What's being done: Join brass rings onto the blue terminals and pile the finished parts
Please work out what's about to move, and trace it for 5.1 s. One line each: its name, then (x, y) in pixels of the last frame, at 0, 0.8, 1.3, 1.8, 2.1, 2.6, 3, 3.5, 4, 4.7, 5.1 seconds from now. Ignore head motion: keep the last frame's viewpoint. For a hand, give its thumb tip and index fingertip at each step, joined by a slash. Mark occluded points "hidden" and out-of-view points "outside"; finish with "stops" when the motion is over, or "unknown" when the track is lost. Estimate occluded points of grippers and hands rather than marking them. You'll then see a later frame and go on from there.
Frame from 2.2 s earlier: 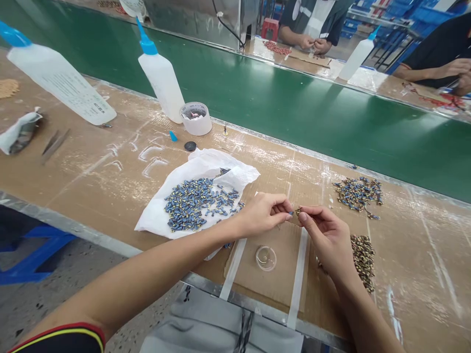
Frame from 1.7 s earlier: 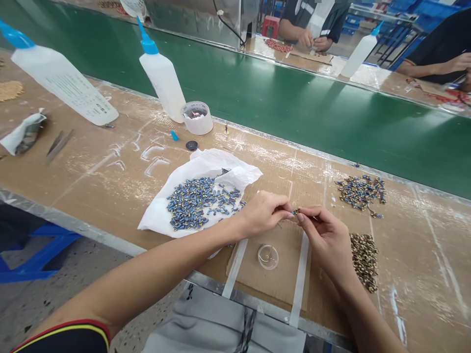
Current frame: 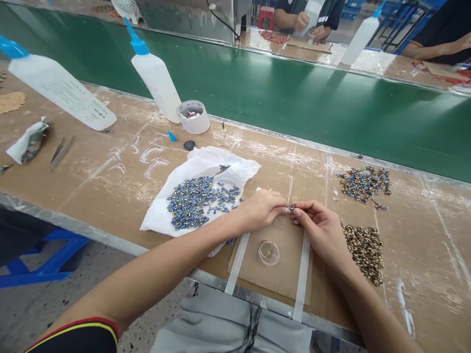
small blue terminal: (288, 209) (288, 213) (288, 214) (292, 213) (294, 216) (294, 215) (327, 192) hidden hidden hidden hidden
small brass ring: (292, 208) (291, 212) (290, 213) (296, 213) (298, 215) (299, 214) (332, 191) hidden hidden hidden hidden
left hand: (288, 210)/(284, 215) (282, 213)/(280, 219) (278, 215)/(280, 220) (288, 215)/(286, 224) (294, 217)/(288, 231) (298, 214)/(290, 232) (281, 193)/(278, 204) (228, 240)/(228, 244) (220, 231)/(217, 236) (293, 210)/(288, 209) (306, 209)/(295, 206)
right hand: (295, 210)/(293, 209) (290, 215)/(290, 219) (289, 216)/(289, 223) (301, 215)/(295, 204) (299, 219)/(293, 212) (298, 218)/(293, 211) (330, 197)/(329, 191) (363, 190)/(376, 180) (349, 193)/(347, 186) (297, 214)/(294, 209) (299, 214)/(298, 210)

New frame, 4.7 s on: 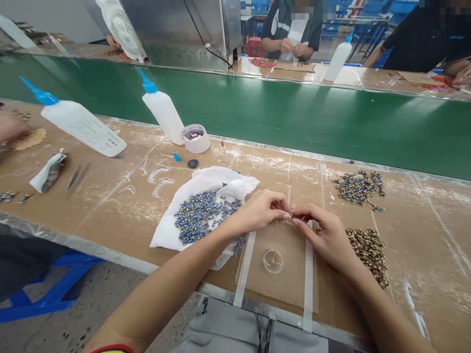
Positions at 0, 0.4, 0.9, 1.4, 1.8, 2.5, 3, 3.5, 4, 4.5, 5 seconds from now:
thin wooden toothpick: (273, 261) (273, 261) (273, 261) (273, 261) (276, 257) (276, 257) (277, 259) (310, 213) (307, 212) (304, 213) (302, 214)
left hand: (293, 218)/(288, 217) (303, 215)/(294, 214) (301, 212)/(298, 211) (289, 212)/(290, 211) (292, 213)/(293, 213) (294, 213)/(293, 212) (294, 215)/(294, 212) (297, 221)/(298, 217) stops
right hand: (297, 221)/(294, 217) (299, 221)/(297, 217) (298, 219)/(295, 221) (282, 243)/(279, 242) (277, 251)/(273, 252) (280, 251)/(274, 256) (282, 250)/(281, 258) (320, 212)/(319, 210) (314, 213)/(314, 210) (311, 215)/(309, 212) (310, 216)/(307, 215)

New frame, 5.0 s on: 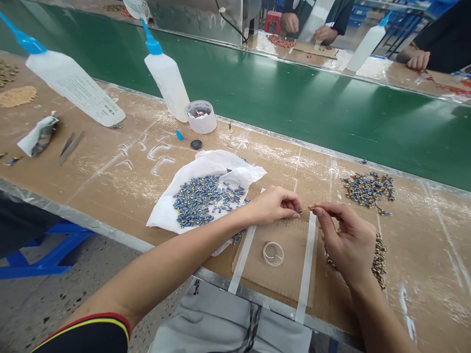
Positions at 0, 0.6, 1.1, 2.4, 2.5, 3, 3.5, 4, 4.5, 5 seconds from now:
small brass ring: hidden hidden hidden (330, 205) (327, 205) (310, 205) (308, 207) (302, 213) (301, 210) (304, 205)
thin wooden toothpick: (308, 209) (274, 253) (272, 250) stops
left hand: (299, 218)/(302, 215) (297, 217)/(300, 215) (298, 215)/(301, 214) (302, 212)/(304, 212) (303, 211)/(306, 210) (302, 208)/(304, 210) (298, 205)/(296, 210) (290, 212)/(291, 218) (292, 212)/(292, 218) (296, 207)/(295, 212)
right hand: (317, 212)/(314, 210) (283, 255)/(277, 259) (347, 211)/(342, 207) (333, 208)/(330, 207) (329, 208)/(326, 205) (312, 208)/(311, 206) (309, 211)/(309, 212) (303, 216)/(305, 223) (302, 214)/(303, 219) (306, 209)/(306, 210)

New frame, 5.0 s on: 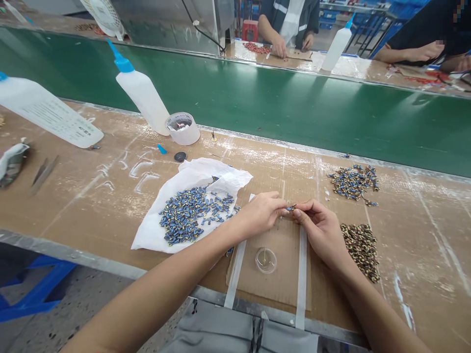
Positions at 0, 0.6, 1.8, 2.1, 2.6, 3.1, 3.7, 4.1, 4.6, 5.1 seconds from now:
left hand: (285, 209)/(286, 215) (283, 216)/(282, 224) (285, 210)/(286, 213) (287, 210)/(291, 209) (286, 210)/(285, 212) (285, 211)/(283, 218) (278, 213)/(281, 220) (284, 209)/(285, 215) (229, 207)/(232, 212) (228, 202)/(234, 208)
right hand: (295, 211)/(295, 212) (293, 214)/(292, 219) (295, 211)/(290, 209) (296, 211)/(292, 208) (295, 212)/(291, 208) (294, 210)/(292, 211) (292, 213)/(292, 220) (293, 208)/(291, 215) (356, 187)/(359, 183) (348, 189)/(344, 188)

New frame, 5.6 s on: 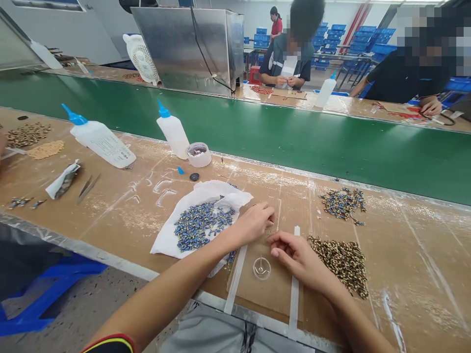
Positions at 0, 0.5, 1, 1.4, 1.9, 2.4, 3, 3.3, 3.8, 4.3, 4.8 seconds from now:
small blue terminal: hidden (279, 221) (278, 223) (280, 228) stops
thin wooden toothpick: (261, 266) (262, 264) (266, 265) (265, 264) (294, 227) (291, 230) (290, 231) (291, 231) (289, 230) (270, 265) (264, 265)
left hand: (269, 221)/(271, 224) (278, 223)/(282, 226) (277, 226)/(283, 221) (278, 231)/(282, 231) (285, 241)/(283, 236) (285, 238)/(282, 234) (285, 238)/(282, 235) (285, 239)/(283, 235) (282, 236)/(284, 235) stops
right hand: (271, 250)/(268, 249) (265, 256)/(262, 261) (269, 258)/(266, 262) (269, 257)/(269, 261) (300, 226)/(301, 224) (297, 228)/(299, 228) (295, 230)/(296, 230) (295, 230)/(297, 229) (294, 231)/(294, 231) (278, 259)/(278, 263) (314, 233)/(313, 232)

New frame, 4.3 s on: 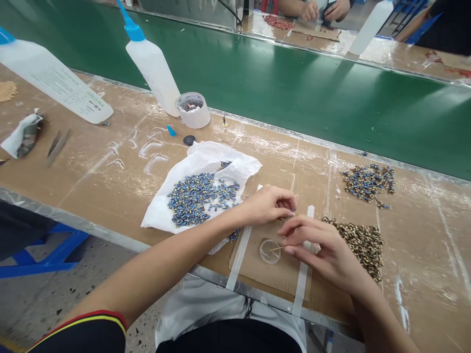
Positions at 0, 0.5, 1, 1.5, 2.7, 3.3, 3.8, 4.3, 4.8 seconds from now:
small brass ring: hidden hidden (321, 214) (322, 201) (302, 202) (296, 209) (299, 201) (297, 202) (295, 206)
left hand: (292, 215)/(296, 214) (293, 215)/(294, 213) (293, 215)/(295, 213) (295, 213)/(295, 213) (298, 206)/(294, 210) (284, 208)/(286, 214) (293, 206)/(292, 210) (291, 204)/(287, 211) (285, 207)/(284, 216)
right hand: (291, 247)/(290, 251) (333, 217)/(330, 215) (322, 215)/(320, 214) (325, 202)/(320, 204) (303, 207)/(303, 206) (297, 212)/(300, 219) (301, 206)/(302, 208) (301, 205)/(299, 205) (295, 209)/(296, 216)

